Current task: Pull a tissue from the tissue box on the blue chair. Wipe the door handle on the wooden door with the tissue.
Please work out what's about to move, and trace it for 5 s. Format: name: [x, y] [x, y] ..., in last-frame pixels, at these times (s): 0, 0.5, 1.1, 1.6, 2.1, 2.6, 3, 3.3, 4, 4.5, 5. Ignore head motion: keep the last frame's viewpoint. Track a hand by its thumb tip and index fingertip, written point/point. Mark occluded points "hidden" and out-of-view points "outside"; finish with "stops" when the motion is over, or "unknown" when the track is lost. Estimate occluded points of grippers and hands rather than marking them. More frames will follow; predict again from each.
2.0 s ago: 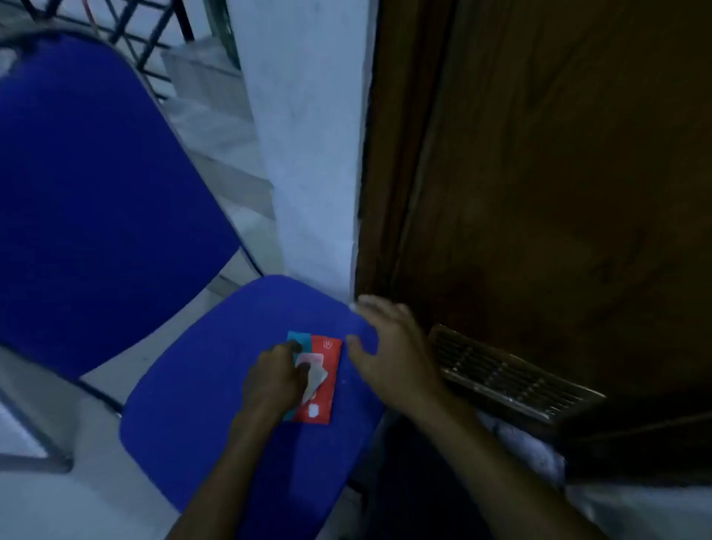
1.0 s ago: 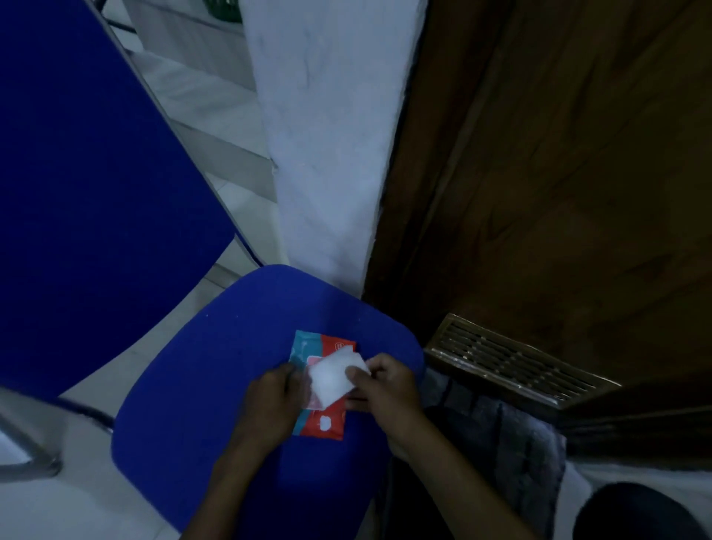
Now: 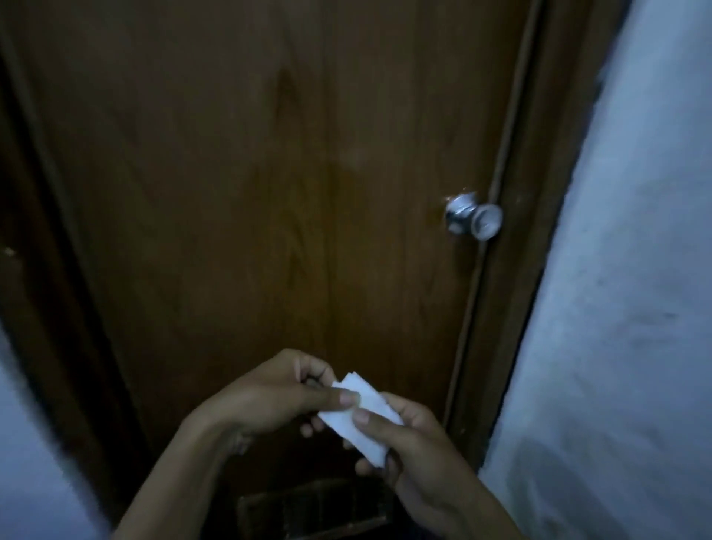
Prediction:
white folded tissue: [360, 418] [543, 248] [491, 220] [492, 221] [494, 225] [496, 224] [478, 238] [485, 231] [487, 221] [499, 228] [491, 242]
left hand: [359, 394]/[345, 407] [475, 209]/[485, 217] [466, 197]/[492, 190] [468, 193]/[492, 192] [469, 192]/[493, 191] [472, 189]/[496, 191] [470, 187]/[495, 188] [471, 191]/[495, 190] stops
right hand: [346, 421]/[336, 406] [536, 246]/[535, 238] [489, 241]/[501, 207] [487, 242]/[498, 209] [487, 248]/[498, 206] [488, 244]/[501, 205] [474, 258]/[478, 222] [489, 250]/[485, 217] [481, 245]/[490, 204] [497, 250]/[507, 213] [496, 258]/[498, 228]

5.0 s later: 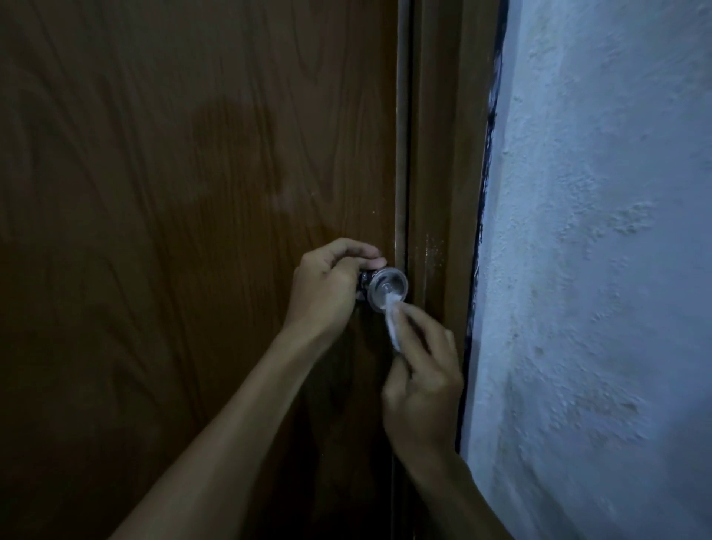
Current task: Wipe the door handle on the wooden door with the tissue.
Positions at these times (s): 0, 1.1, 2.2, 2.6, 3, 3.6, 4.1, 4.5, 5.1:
white folded tissue: [393, 318] [388, 305] [387, 305] [385, 290] [381, 316] [372, 307] [415, 330] [393, 293] [387, 299]
right hand: [404, 337]/[399, 298] [395, 332]/[399, 288] [381, 348]/[390, 295] [385, 320]/[389, 282] [398, 344]/[401, 298] [371, 335]/[378, 298] [423, 350]/[427, 310] [396, 318]/[397, 277] [360, 329]/[373, 280]

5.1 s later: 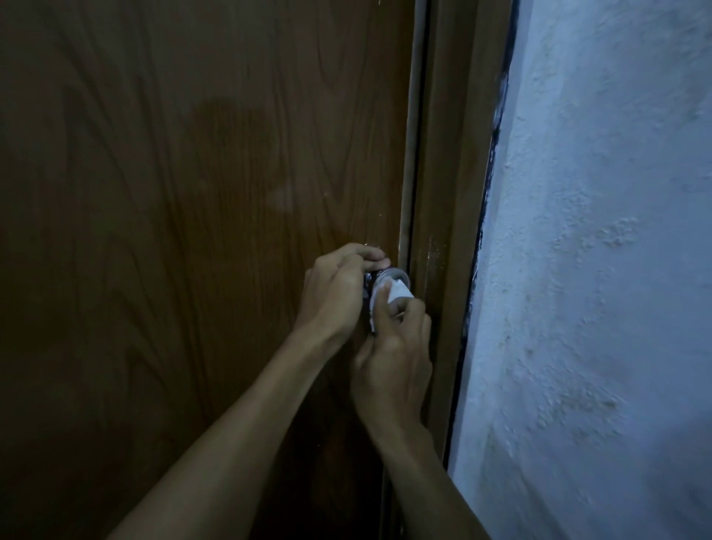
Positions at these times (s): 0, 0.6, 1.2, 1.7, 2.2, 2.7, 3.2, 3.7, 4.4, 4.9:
white folded tissue: [390, 297] [397, 286] [412, 315] [394, 300] [403, 285] [404, 238] [396, 265] [382, 261] [396, 269] [393, 265]
left hand: [364, 253]/[391, 253] [362, 252]/[390, 252] [365, 253]/[391, 253] [362, 252]/[392, 252] [362, 250]/[392, 254] [349, 256]/[381, 247] [336, 267]/[363, 252] [347, 264]/[371, 251] [345, 257]/[369, 242] [355, 254]/[379, 244]
right hand: [363, 324]/[378, 279] [372, 322]/[386, 272] [413, 356]/[415, 298] [385, 329]/[391, 283] [386, 311]/[398, 265] [419, 275]/[400, 235] [408, 280]/[385, 251] [403, 281]/[383, 253] [407, 285]/[392, 253] [407, 280]/[389, 252]

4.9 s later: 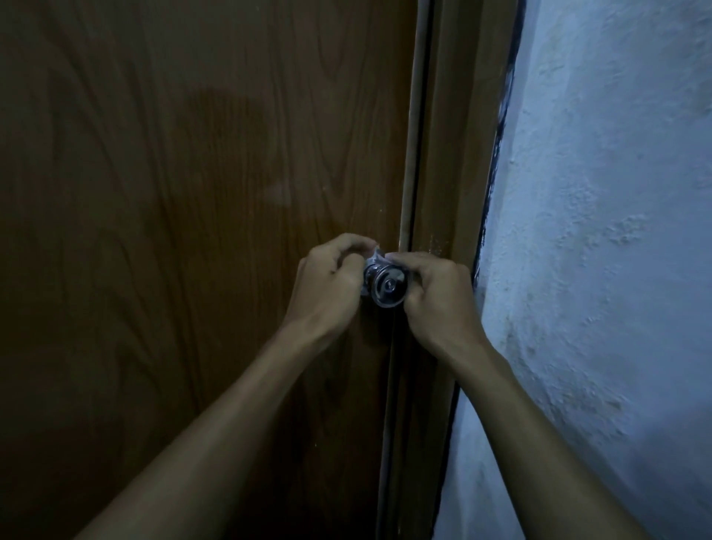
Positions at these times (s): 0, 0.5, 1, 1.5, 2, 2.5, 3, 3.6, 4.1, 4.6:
white folded tissue: [394, 262] [412, 292] [412, 297] [410, 290] [397, 309] [410, 280] [376, 261] [417, 290] [409, 293] [409, 294]
left hand: [355, 250]/[380, 240] [377, 242]/[400, 236] [380, 253]/[395, 251] [378, 257]/[391, 253] [364, 246]/[387, 251] [367, 251]/[363, 212] [342, 241]/[356, 217] [362, 232]/[378, 205] [363, 243]/[383, 239] [369, 242]/[381, 260]
right hand: [408, 277]/[389, 248] [414, 287]/[405, 257] [404, 287]/[395, 262] [405, 278]/[398, 266] [409, 326]/[390, 294] [413, 283]/[398, 252] [406, 279]/[376, 254] [418, 279]/[396, 256] [408, 281]/[395, 254] [403, 287]/[399, 260]

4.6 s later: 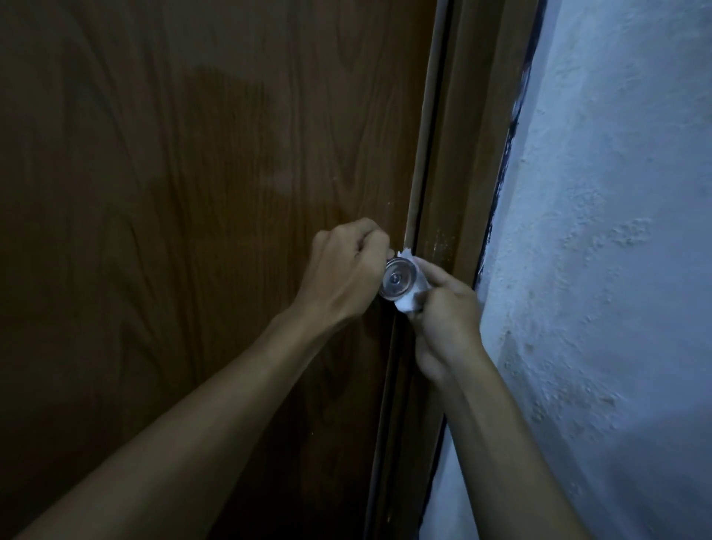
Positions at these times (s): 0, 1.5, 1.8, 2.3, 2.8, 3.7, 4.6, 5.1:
white folded tissue: [414, 287] [418, 262] [428, 268] [412, 262] [394, 295] [389, 273] [383, 300] [380, 283]
left hand: [379, 233]/[388, 253] [412, 288]/[407, 201] [417, 268]/[425, 263] [415, 263]/[422, 250] [374, 262]/[389, 259] [403, 284]/[395, 255] [382, 287]/[406, 271] unknown
right hand: [409, 280]/[405, 253] [411, 275]/[401, 231] [470, 214]/[445, 203] [430, 240]/[426, 233] [429, 244]/[424, 229] [428, 251]/[424, 233] [430, 249]/[422, 232] unknown

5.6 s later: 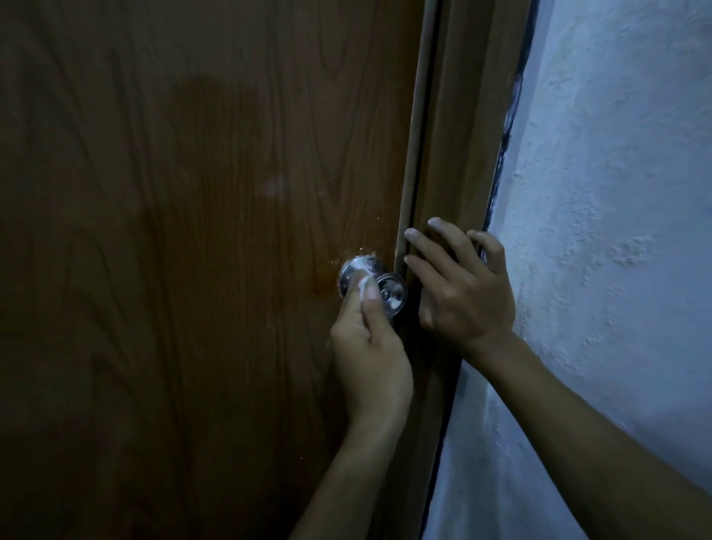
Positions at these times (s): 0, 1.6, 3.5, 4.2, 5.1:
white folded tissue: [365, 286] [362, 316] [358, 311] [316, 279] [374, 323]
left hand: [371, 287]/[384, 280] [369, 298]/[399, 298] [350, 294]/[365, 272] [299, 255]/[325, 254] [361, 303]/[375, 293]

